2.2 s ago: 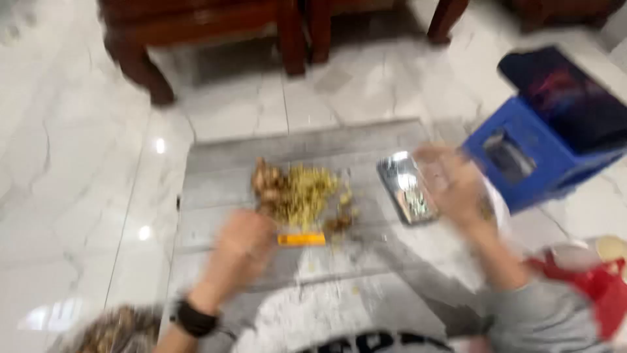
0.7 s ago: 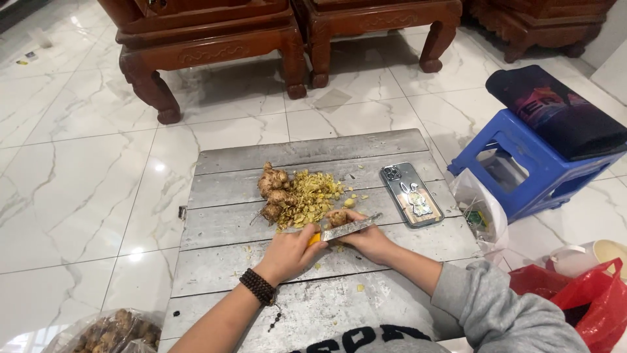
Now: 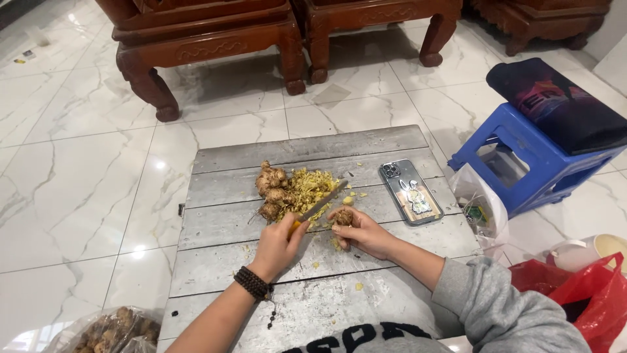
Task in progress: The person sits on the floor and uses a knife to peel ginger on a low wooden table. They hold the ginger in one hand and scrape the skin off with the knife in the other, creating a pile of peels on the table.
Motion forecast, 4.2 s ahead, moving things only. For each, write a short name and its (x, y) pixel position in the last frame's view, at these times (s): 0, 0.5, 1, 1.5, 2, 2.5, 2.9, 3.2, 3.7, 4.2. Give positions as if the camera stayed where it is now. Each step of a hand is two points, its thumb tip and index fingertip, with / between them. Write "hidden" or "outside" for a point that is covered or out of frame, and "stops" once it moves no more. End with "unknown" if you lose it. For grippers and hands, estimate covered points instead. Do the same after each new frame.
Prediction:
knife with orange handle: (309, 213) (308, 208) (307, 207) (307, 210) (326, 232) (325, 231) (325, 230) (325, 230) (325, 229) (290, 208)
left hand: (308, 228)/(304, 225) (299, 221)/(302, 228) (300, 219)/(301, 227) (300, 219)/(302, 228) (319, 240)/(318, 232) (317, 239)/(320, 228) (318, 240)/(319, 228) (318, 239)/(319, 229) (316, 239)/(319, 228) (292, 215)/(306, 214)
right hand: (334, 230)/(328, 218) (333, 228)/(329, 218) (333, 229)/(327, 218) (333, 231)/(327, 219) (332, 246)/(330, 216) (331, 241)/(330, 216) (329, 236)/(331, 215) (329, 236)/(330, 216) (330, 236)/(331, 216) (334, 231)/(330, 218)

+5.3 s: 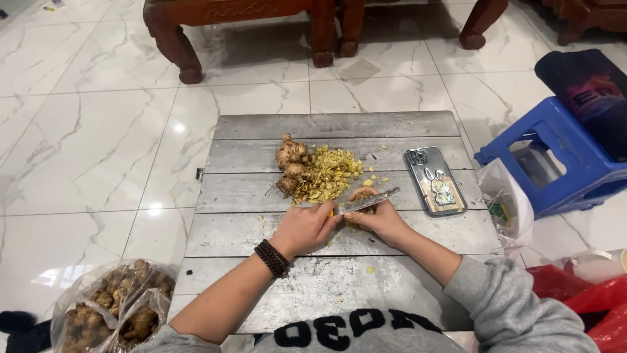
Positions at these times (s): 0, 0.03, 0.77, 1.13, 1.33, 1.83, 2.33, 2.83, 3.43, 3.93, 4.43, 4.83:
knife with orange handle: (345, 208) (345, 207) (345, 204) (314, 184) (296, 174) (306, 191) (353, 205) (346, 190) (347, 197) (345, 187) (343, 201) (342, 202)
left hand: (339, 220)/(336, 207) (339, 218)/(334, 207) (338, 216)/(334, 206) (313, 193)/(315, 203) (292, 181)/(311, 193) (304, 187)/(319, 189) (345, 216)/(344, 204) (340, 206)/(335, 198) (337, 211)/(331, 203) (337, 202)/(330, 204) (333, 213)/(331, 204) (330, 214)/(327, 206)
right hand: (343, 218)/(350, 196) (342, 217)/(350, 198) (347, 215)/(354, 209) (355, 214)/(354, 209) (358, 213)/(356, 211) (359, 211)/(356, 208) (353, 214)/(358, 193) (344, 198)/(353, 185) (338, 205)/(351, 187) (337, 197)/(347, 190) (336, 207)/(347, 186) (335, 206)/(345, 184)

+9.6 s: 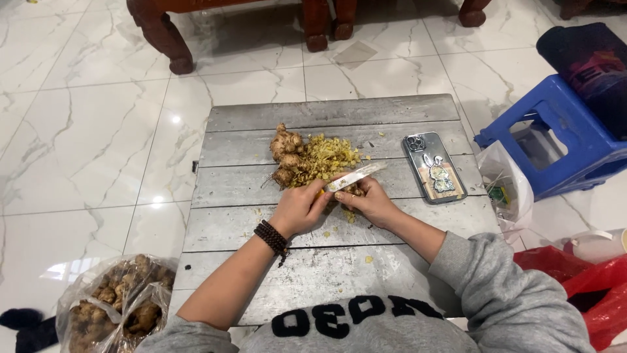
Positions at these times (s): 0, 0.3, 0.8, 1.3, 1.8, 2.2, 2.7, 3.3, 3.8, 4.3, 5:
knife with orange handle: (335, 185) (334, 186) (335, 194) (339, 188) (337, 183) (338, 197) (342, 184) (339, 194) (336, 198) (339, 190) (334, 193)
left hand: (330, 196)/(327, 188) (330, 197)/(326, 191) (329, 206)/(324, 200) (335, 204)/(332, 201) (334, 198)/(331, 193) (332, 207)/(332, 199) (334, 201)/(336, 195) (328, 205)/(331, 196) (329, 206)/(332, 199) (334, 204)/(331, 197) (326, 203)/(325, 198)

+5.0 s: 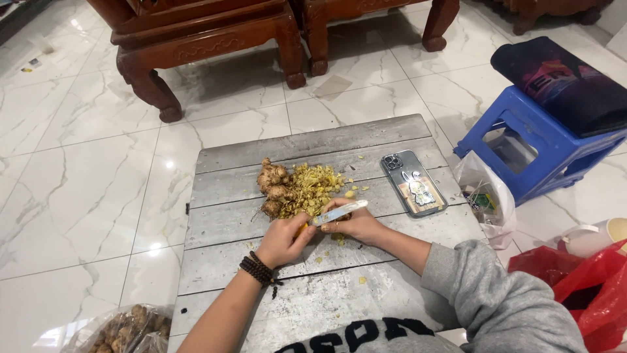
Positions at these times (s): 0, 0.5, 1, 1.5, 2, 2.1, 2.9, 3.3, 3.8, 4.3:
left hand: (315, 229)/(313, 225) (305, 227)/(300, 226) (309, 227)/(301, 226) (310, 232)/(305, 231) (313, 232)/(308, 230) (314, 235)/(308, 232) (316, 234)/(312, 238) (316, 231)/(310, 230) stops

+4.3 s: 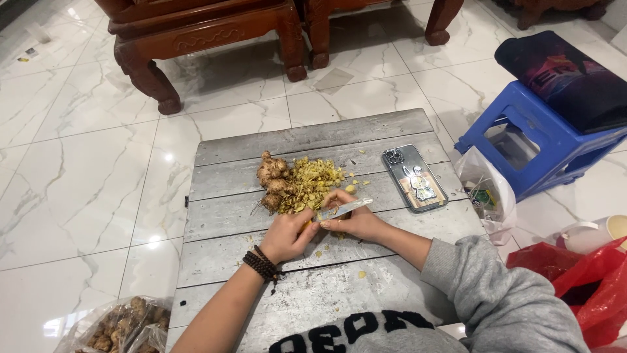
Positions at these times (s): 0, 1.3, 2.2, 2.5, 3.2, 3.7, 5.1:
right hand: (319, 225)/(321, 204) (320, 222)/(325, 210) (320, 223)/(328, 214) (318, 227)/(327, 211) (318, 222)/(327, 212) (320, 215)/(330, 213) (322, 225)/(334, 222)

